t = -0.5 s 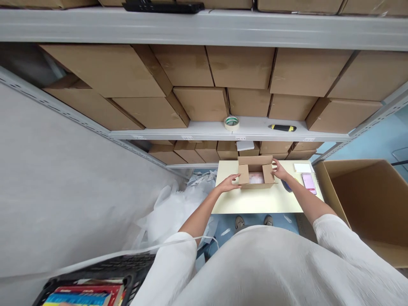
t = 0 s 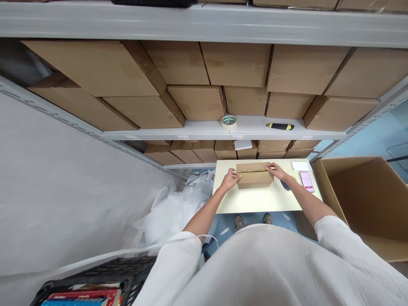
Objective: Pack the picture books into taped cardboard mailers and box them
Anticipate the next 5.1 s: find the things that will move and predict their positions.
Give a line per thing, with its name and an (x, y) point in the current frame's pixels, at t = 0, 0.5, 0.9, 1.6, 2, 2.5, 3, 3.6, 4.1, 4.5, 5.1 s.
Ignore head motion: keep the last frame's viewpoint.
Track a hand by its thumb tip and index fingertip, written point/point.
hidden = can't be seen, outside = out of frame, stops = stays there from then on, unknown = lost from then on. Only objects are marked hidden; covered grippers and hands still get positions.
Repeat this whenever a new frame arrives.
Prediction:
orange and blue tape dispenser: (286, 184) (286, 184) (285, 179) (285, 177) (279, 162) (262, 168) (261, 167) (261, 168) (262, 168) (263, 168) (265, 168)
left hand: (240, 176)/(237, 171) (246, 178)/(249, 171) (253, 184)/(255, 176) (253, 184)/(255, 176) (254, 184)/(256, 175) (247, 182)/(253, 177) (247, 178)/(251, 174) (246, 166)/(245, 170) (249, 165)/(249, 165) (252, 166)/(250, 166) (255, 166)/(252, 166)
right hand: (267, 168)/(268, 168) (266, 174)/(268, 171) (284, 179)/(286, 178) (290, 180)/(289, 178) (285, 163)/(281, 162) (269, 166)/(266, 164) (268, 169)/(268, 167) (267, 175)/(269, 167) (268, 175)/(270, 167) (270, 175)/(271, 167) (272, 176)/(273, 167)

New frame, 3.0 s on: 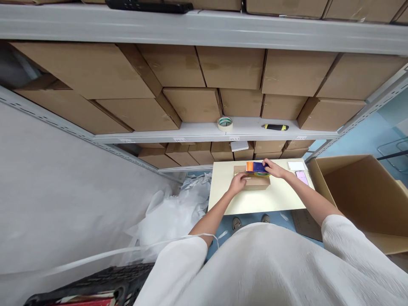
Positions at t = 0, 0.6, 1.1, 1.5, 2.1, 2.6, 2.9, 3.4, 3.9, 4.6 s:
left hand: (244, 178)/(248, 175) (243, 167)/(242, 171) (246, 166)/(246, 166) (249, 166)/(247, 166) (252, 167)/(249, 166) (252, 169)/(247, 167) (250, 168)/(244, 166) (250, 169)/(242, 165) (249, 169)/(245, 163) (246, 169)/(244, 164)

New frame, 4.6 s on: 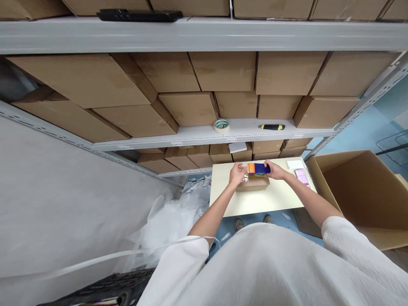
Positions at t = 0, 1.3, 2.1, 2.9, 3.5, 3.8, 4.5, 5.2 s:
left hand: (245, 170)/(243, 165) (243, 168)/(247, 164) (249, 167)/(248, 167) (252, 167)/(249, 168) (250, 168)/(247, 165) (248, 169)/(247, 164) (243, 168)/(237, 165) (241, 168)/(234, 164)
right hand: (267, 175)/(266, 168) (267, 175)/(267, 168) (268, 175)/(269, 167) (268, 175)/(269, 167) (267, 175)/(269, 167) (265, 176)/(264, 165) (258, 176)/(258, 168) unknown

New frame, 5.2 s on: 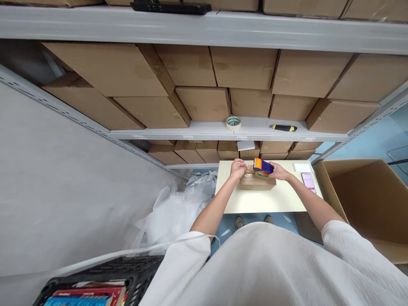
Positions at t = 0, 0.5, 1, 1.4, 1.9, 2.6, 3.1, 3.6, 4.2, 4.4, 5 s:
orange and blue tape dispenser: (265, 167) (265, 167) (264, 165) (260, 168) (256, 170) (256, 170) (256, 170) (264, 171) (279, 170) (288, 171) (295, 174)
left hand: (249, 167)/(242, 162) (238, 167)/(232, 163) (238, 167)/(231, 164) (237, 169)/(230, 166) (237, 173)/(231, 170) (239, 175)/(237, 171) (246, 181)/(247, 167) stops

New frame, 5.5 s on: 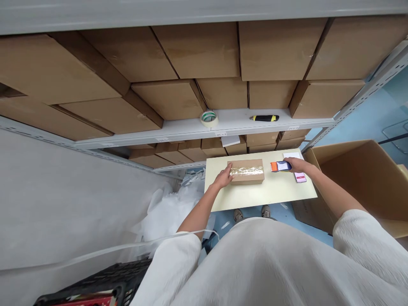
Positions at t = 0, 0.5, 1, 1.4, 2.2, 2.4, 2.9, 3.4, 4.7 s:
orange and blue tape dispenser: (281, 166) (278, 168) (272, 168) (269, 167) (269, 159) (258, 160) (256, 165) (264, 162) (243, 128)
left hand: (233, 177)/(231, 162) (233, 177)/(231, 162) (234, 177)/(232, 162) (234, 177)/(232, 161) (233, 178)/(235, 161) (233, 173)/(234, 160) (242, 167)/(244, 164) (240, 171)/(243, 167) (238, 179)/(242, 175)
right hand: (288, 172)/(283, 165) (286, 172)/(283, 167) (278, 173)/(276, 166) (274, 171)/(273, 166) (269, 170)/(270, 160) (258, 172)/(258, 160) (255, 178)/(253, 164) (264, 173)/(264, 162) (250, 133)/(248, 127)

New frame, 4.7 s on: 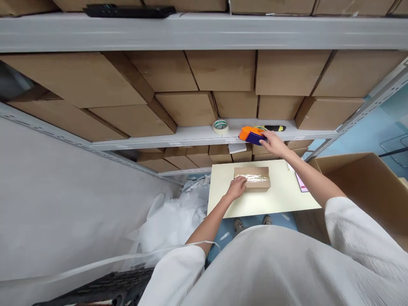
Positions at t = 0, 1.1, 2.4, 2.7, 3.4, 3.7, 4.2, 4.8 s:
orange and blue tape dispenser: (253, 136) (244, 126) stops
white shipping label: (296, 165) (296, 165) (295, 162) (299, 160) (296, 159) (296, 159) (295, 160) (282, 159)
left hand: (244, 185)/(248, 181) (260, 182)/(265, 180) (292, 173)/(296, 171) (297, 163)/(298, 160) (294, 163)/(293, 159) (293, 164)/(293, 159) (287, 162)/(290, 161) (276, 159)/(277, 156)
right hand: (260, 141)/(258, 135) (299, 170)/(296, 168) (303, 164)/(299, 162) (301, 161)/(300, 158) (296, 160)/(298, 159) (296, 161)/(298, 159) (305, 162)/(298, 161) (308, 165)/(303, 164)

